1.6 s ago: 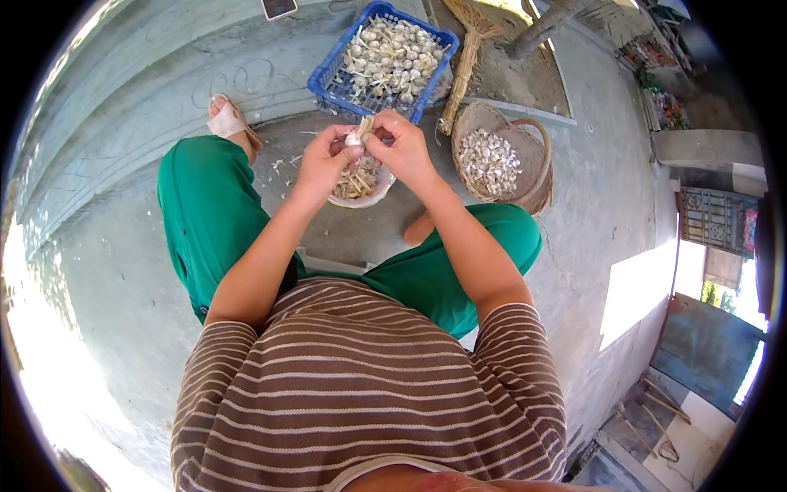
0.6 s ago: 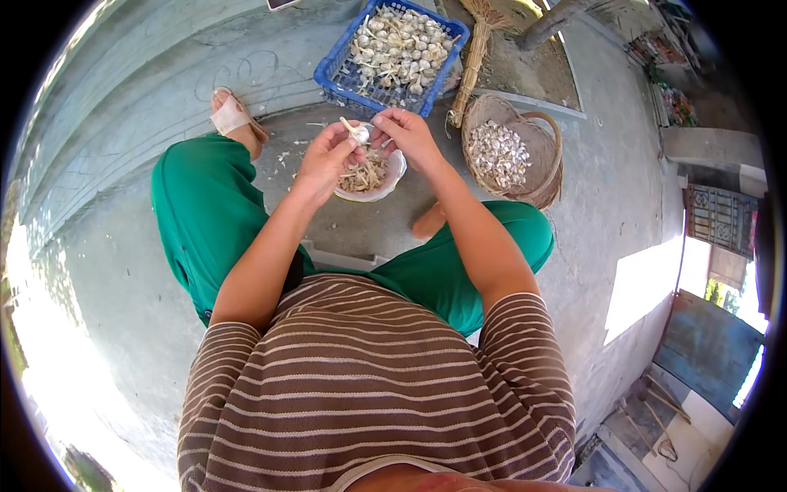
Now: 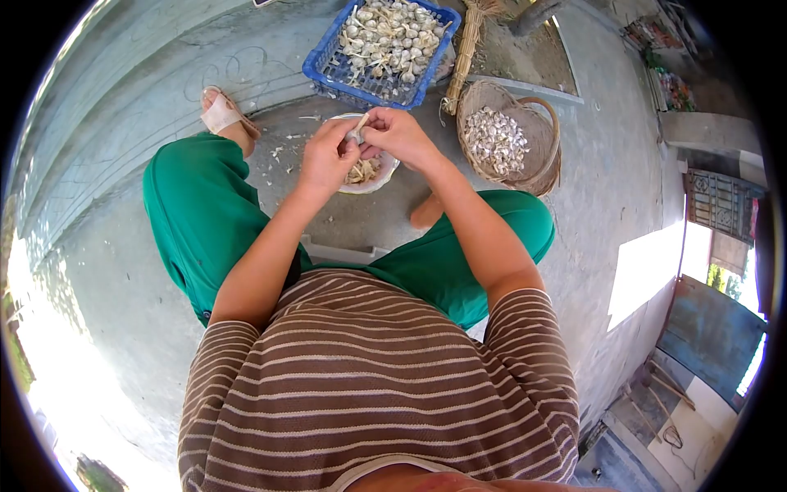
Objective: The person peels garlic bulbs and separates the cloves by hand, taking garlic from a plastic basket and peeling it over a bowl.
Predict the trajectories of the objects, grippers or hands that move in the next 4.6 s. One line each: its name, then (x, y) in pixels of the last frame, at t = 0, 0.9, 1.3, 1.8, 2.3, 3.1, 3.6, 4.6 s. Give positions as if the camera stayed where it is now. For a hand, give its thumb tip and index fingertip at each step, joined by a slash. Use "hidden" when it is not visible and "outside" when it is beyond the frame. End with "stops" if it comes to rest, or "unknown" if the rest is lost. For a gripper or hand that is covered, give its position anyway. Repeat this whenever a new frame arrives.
white garlic bulb: (354, 138) (355, 130) (358, 127) (356, 131) (355, 134) (372, 116) (357, 128) (358, 134)
left hand: (352, 143)/(360, 118) (353, 136)/(357, 126) (351, 130)/(354, 124) (348, 115)/(351, 117) (346, 114)/(350, 119) (337, 115)/(343, 121) (350, 116)/(362, 115) (351, 138)/(352, 129)
right hand: (362, 131)/(360, 130) (352, 143)/(354, 133) (349, 138)/(354, 126) (348, 140)/(360, 121) (345, 135)/(362, 126) (374, 120)/(372, 109) (372, 128)/(368, 112) (367, 128)/(367, 131)

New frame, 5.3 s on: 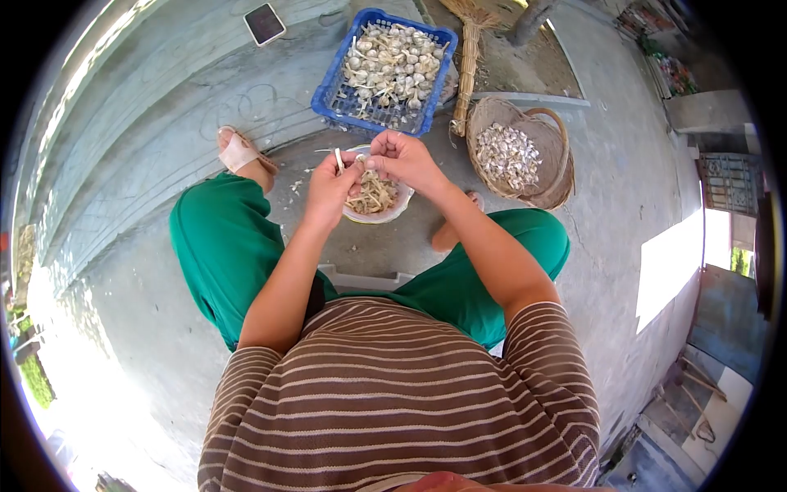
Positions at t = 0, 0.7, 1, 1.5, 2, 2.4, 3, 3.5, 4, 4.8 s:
white garlic bulb: (362, 162) (367, 161) (366, 157) (365, 158) (365, 162) (359, 161) (368, 164) (370, 166) (359, 179) (367, 171)
left hand: (360, 166)/(361, 159) (361, 161)/(363, 155) (358, 162)/(366, 151) (361, 160)/(365, 149) (359, 156)/(364, 152) (354, 154)/(356, 155) (367, 165)/(364, 167) (368, 165)/(367, 167) (354, 153)/(366, 159) (374, 172)/(384, 161)
right hand: (369, 159)/(373, 156) (374, 163)/(381, 162) (384, 153)/(381, 152) (373, 159)/(372, 165) (371, 163)/(368, 163) (377, 166)/(380, 161) (373, 171)/(374, 164) (385, 166)/(380, 164) (380, 157)/(378, 157) (375, 167)/(373, 162)

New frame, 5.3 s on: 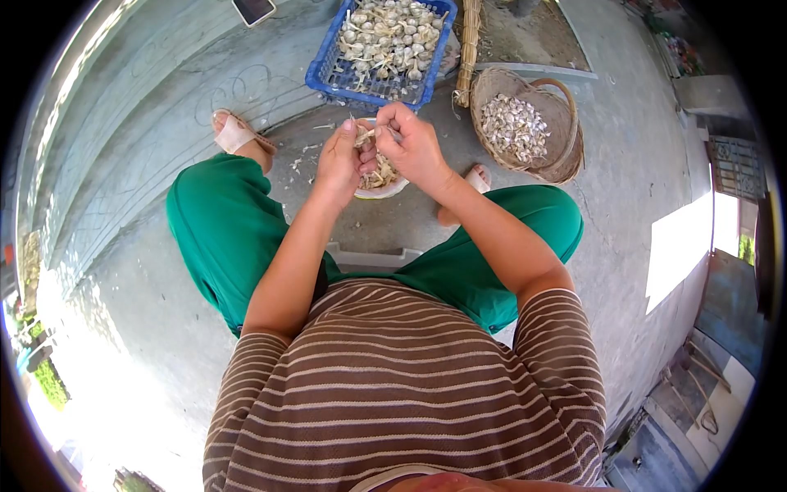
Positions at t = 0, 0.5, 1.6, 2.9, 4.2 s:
left hand: (352, 122)/(373, 127) (357, 123)/(367, 116) (345, 123)/(349, 134) (364, 133)/(365, 126) (354, 124)/(362, 130)

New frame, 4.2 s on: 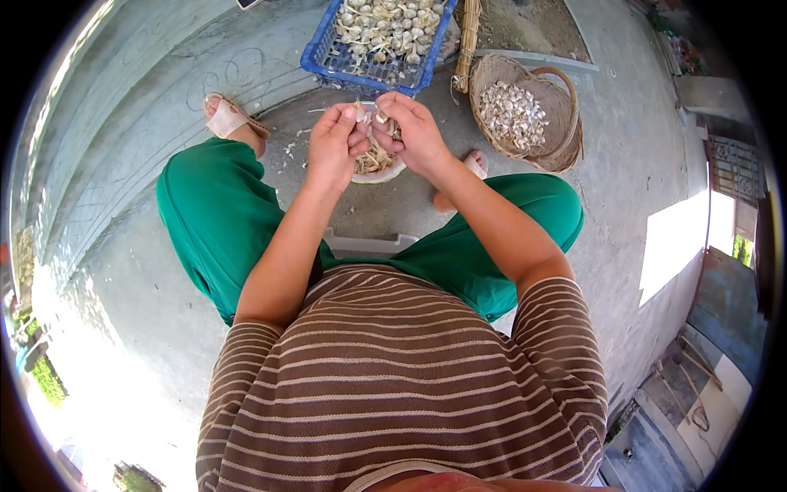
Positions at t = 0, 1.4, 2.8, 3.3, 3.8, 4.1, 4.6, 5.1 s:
white garlic bulb: hidden hidden hidden (403, 49) (351, 91) (360, 106) (365, 123) (364, 127)
left hand: (352, 106)/(360, 112) (356, 109)/(370, 122) (370, 106)/(372, 107) (365, 108)/(369, 109) (337, 94)/(347, 92) (352, 108)/(361, 103) (354, 116)/(371, 114) (354, 113)/(374, 117)
right hand: (385, 100)/(382, 112) (376, 113)/(377, 115) (413, 51)/(413, 50) (404, 66)/(401, 63) (354, 103)/(347, 73) (368, 100)/(363, 95) (376, 115)/(379, 117) (372, 119)/(373, 119)

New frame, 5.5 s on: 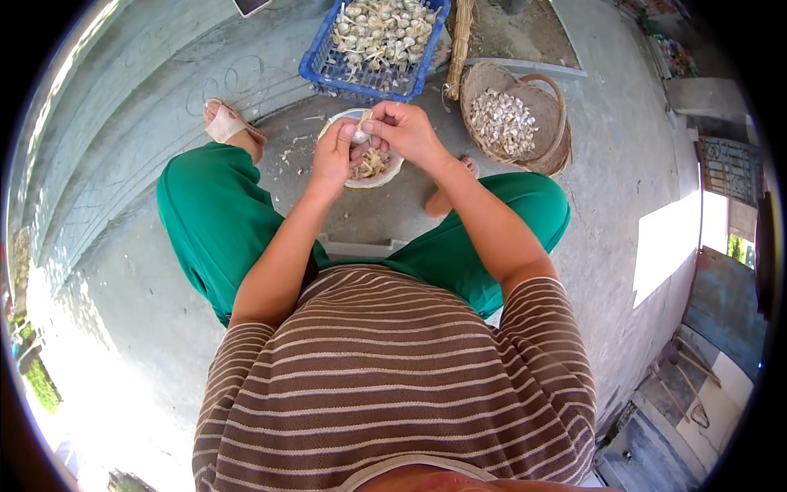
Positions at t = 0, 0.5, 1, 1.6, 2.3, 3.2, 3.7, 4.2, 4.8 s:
left hand: (351, 123)/(363, 129) (343, 123)/(356, 131) (337, 117)/(348, 123) (348, 121)/(352, 124) (335, 110)/(348, 113) (346, 122)/(352, 124) (354, 121)/(359, 120) (350, 115)/(353, 125) (340, 115)/(347, 120)
right hand: (366, 126)/(371, 127) (364, 123)/(362, 127) (351, 130)/(355, 125) (352, 128)/(363, 127) (367, 122)/(367, 113) (360, 133)/(356, 130) (373, 127)/(368, 123) (360, 121)/(368, 121) (371, 121)/(375, 122)

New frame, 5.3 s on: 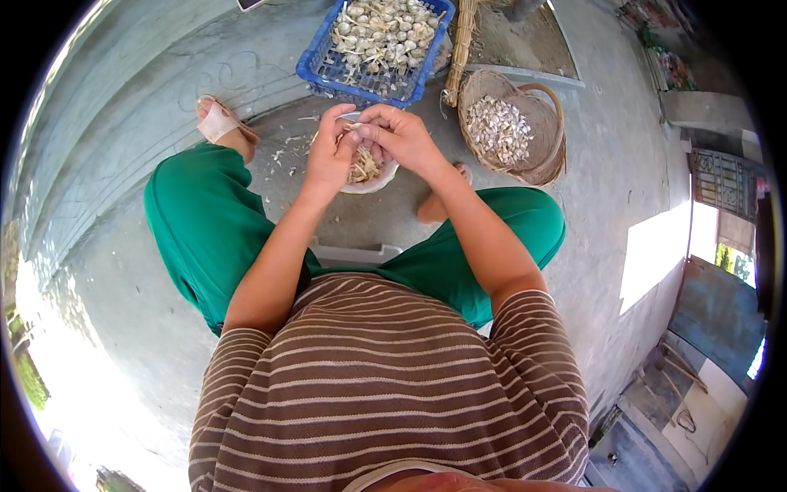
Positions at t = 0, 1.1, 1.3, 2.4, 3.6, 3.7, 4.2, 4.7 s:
white garlic bulb: (355, 128) (364, 126) (364, 130) (367, 135) stops
left hand: (360, 132)/(356, 110) (358, 127)/(362, 131) (358, 127)/(362, 133) (360, 129)/(368, 140) (374, 142)/(374, 124) (372, 141)/(372, 126) (359, 129)/(364, 120) (361, 130)/(365, 126)
right hand: (363, 129)/(359, 127) (373, 121)/(367, 124) (379, 116)/(369, 120) (370, 122)/(367, 125) (375, 131)/(378, 125) (375, 130)/(380, 127) (389, 118)/(386, 121) (373, 134)/(373, 132)

